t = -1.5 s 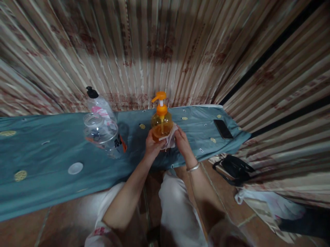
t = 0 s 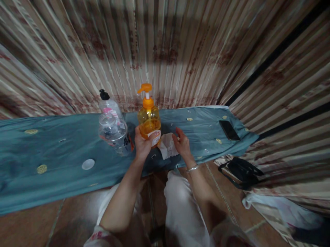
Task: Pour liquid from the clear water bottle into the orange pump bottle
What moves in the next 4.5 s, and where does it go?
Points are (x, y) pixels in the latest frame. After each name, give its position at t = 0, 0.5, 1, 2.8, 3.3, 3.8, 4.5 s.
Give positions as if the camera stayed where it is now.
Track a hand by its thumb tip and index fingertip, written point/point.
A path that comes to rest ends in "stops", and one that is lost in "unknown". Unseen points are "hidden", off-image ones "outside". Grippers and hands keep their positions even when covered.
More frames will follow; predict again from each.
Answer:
orange pump bottle: (150, 121) (162, 116) (179, 111) (188, 100) (187, 103) (185, 105) (185, 105)
right hand: (171, 133)/(173, 130) (151, 128)/(162, 119) (165, 119)/(172, 114) (190, 108)/(187, 96) (188, 110)/(188, 99) (187, 117)/(191, 112) (128, 113)/(131, 106)

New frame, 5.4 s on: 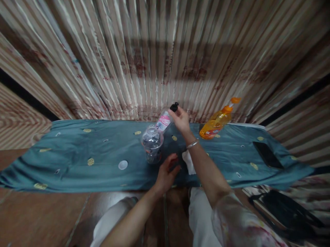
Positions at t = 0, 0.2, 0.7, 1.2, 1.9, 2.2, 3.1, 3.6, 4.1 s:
clear bottle with pink label: (164, 121) (181, 132) (184, 153) (190, 162) (180, 156) stops
black bottle cap: (174, 107) (197, 114) (197, 134) (203, 133) (201, 136) (194, 136) (193, 138) stops
left hand: (180, 167)/(177, 155) (182, 166)/(174, 151) (188, 171)/(177, 155) (192, 177)/(185, 163) (175, 168)/(171, 162) (185, 175)/(171, 154) (184, 171)/(177, 157) stops
right hand: (166, 110)/(168, 109) (189, 117)/(188, 116) (189, 138)/(187, 136) (197, 134)/(194, 135) (197, 136)/(193, 136) (187, 138)/(186, 137) (190, 138)/(188, 136) (189, 139)/(191, 136) (193, 138)/(189, 135)

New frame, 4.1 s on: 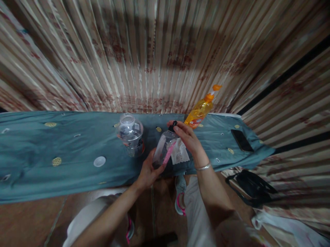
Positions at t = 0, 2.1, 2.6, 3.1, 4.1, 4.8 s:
clear bottle with pink label: (164, 148) (168, 166) (170, 166) (159, 155) (168, 141) (177, 142)
black bottle cap: (173, 126) hidden (155, 144) (153, 140) stops
left hand: (167, 163)/(161, 149) (159, 191)/(157, 164) (162, 192)/(160, 166) (160, 175)/(155, 156) (165, 158)/(158, 141) (177, 160)/(164, 138)

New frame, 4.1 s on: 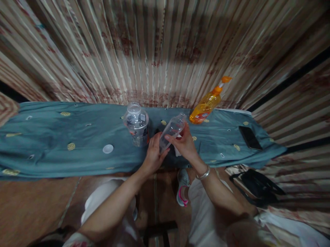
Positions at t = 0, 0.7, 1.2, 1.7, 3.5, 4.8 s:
clear bottle with pink label: (172, 132) (181, 133) (192, 129) (188, 128) (192, 125) (195, 126)
large clear water bottle with silver and orange label: (137, 126) (137, 126) (137, 126) (138, 125) (176, 132) (181, 127)
left hand: (169, 148)/(162, 132) (180, 151)/(168, 130) unknown
right hand: (163, 136)/(179, 118) (177, 136)/(183, 131) (185, 136)/(191, 129) (181, 135)/(188, 131) (183, 132)/(188, 128) (187, 131)/(193, 128)

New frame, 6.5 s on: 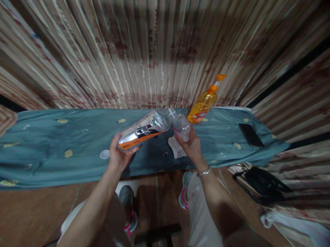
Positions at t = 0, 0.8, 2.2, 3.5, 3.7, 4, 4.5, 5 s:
large clear water bottle with silver and orange label: (144, 130) (140, 131) (135, 128) (134, 127) (135, 127) (135, 127) stops
left hand: (120, 132)/(128, 132) (114, 133)/(120, 131) (107, 130)/(115, 129) (105, 130)/(105, 122) (106, 131)/(106, 122) (107, 132)/(107, 123) (106, 134)/(103, 120) (107, 136)/(101, 120)

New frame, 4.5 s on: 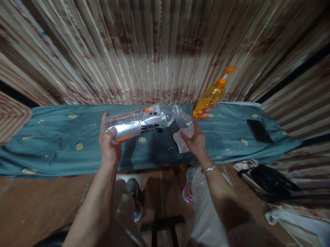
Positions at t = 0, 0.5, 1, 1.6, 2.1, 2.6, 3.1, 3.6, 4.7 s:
large clear water bottle with silver and orange label: (140, 123) (139, 123) (140, 123) (141, 123) (143, 121) (144, 117) (145, 116) (142, 118) (148, 116)
left hand: (114, 127)/(110, 114) (115, 129)/(109, 114) (116, 129)/(109, 114) (117, 130)/(106, 111) (117, 128)/(110, 110) (116, 120)/(114, 107) (120, 118)/(117, 103) (119, 122)/(116, 107) (123, 121)/(117, 104)

